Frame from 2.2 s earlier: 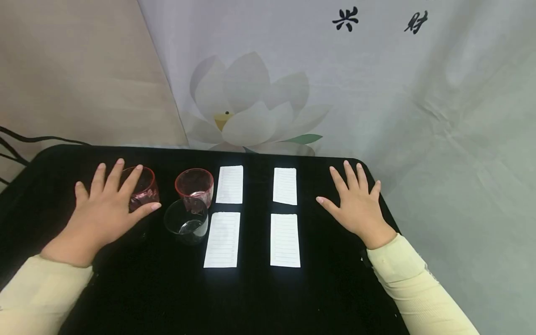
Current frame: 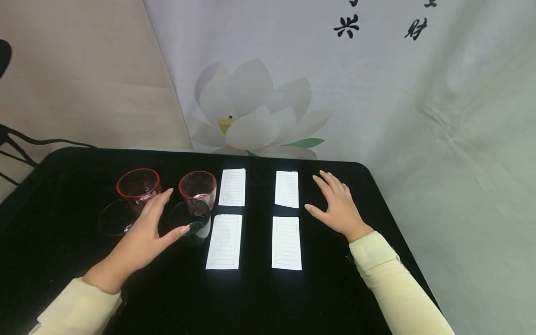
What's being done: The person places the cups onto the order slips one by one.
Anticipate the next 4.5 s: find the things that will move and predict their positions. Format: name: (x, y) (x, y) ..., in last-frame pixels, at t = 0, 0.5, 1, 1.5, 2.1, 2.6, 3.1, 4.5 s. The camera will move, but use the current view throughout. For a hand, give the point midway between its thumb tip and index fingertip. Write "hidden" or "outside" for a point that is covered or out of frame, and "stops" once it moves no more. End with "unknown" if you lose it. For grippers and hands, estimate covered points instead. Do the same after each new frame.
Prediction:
smoky gray glass cup: (192, 222) (192, 222) (192, 222) (192, 222) (192, 222) (190, 222) hidden (213, 220)
left hand: (175, 208) (176, 211) (176, 215) (179, 219) (181, 220) (183, 221) unknown

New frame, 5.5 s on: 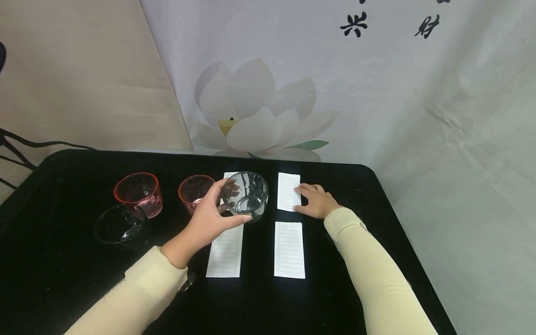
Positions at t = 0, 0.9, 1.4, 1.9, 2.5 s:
smoky gray glass cup: (245, 196) (267, 184) (273, 177) (278, 177) (285, 179)
left hand: (236, 197) (259, 183) (266, 176) (270, 176) (277, 177)

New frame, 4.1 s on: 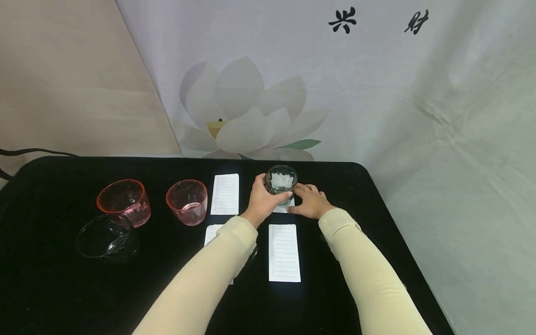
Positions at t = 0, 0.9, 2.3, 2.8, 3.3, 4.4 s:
left hand: (275, 183) (278, 184) (257, 183) (252, 189) (242, 196) (206, 207)
right hand: (284, 196) (285, 197) (314, 193) (315, 194) (311, 197) (289, 204)

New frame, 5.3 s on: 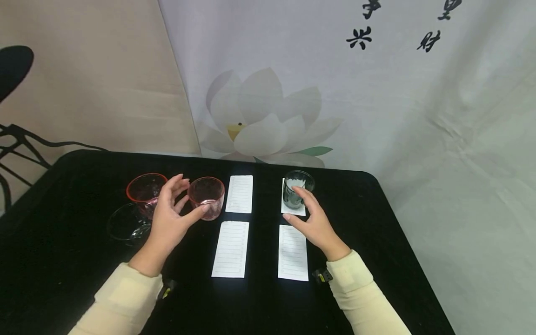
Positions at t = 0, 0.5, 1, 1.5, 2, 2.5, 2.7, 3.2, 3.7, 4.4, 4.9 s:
right hand: (284, 201) (272, 199) (260, 198) (252, 195) (248, 193) (244, 194) (243, 194) stops

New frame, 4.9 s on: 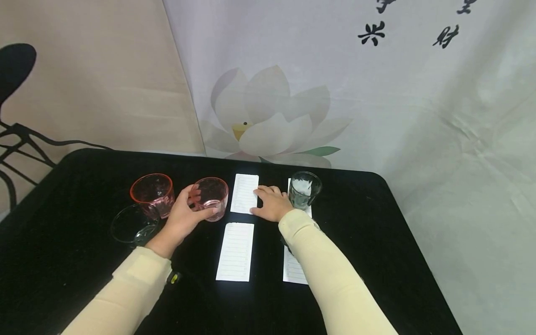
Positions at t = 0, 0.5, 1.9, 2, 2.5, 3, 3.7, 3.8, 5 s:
pink glass cup: (210, 199) (211, 195) (227, 184) (228, 184) (233, 184) (237, 184) (242, 185) stops
left hand: (201, 197) (201, 195) (218, 183) (219, 183) (223, 183) (228, 182) (233, 182) stops

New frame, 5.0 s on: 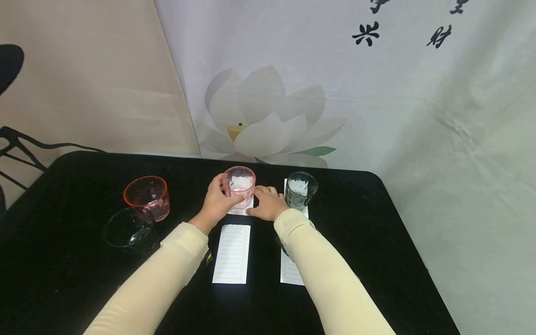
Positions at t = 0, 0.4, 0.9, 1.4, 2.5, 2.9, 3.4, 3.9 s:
left hand: (230, 184) (231, 185) (227, 186) (218, 191) (196, 211) (179, 216) (148, 218) (112, 217)
right hand: (244, 200) (247, 197) (248, 195) (250, 200) (269, 218) (276, 225) unknown

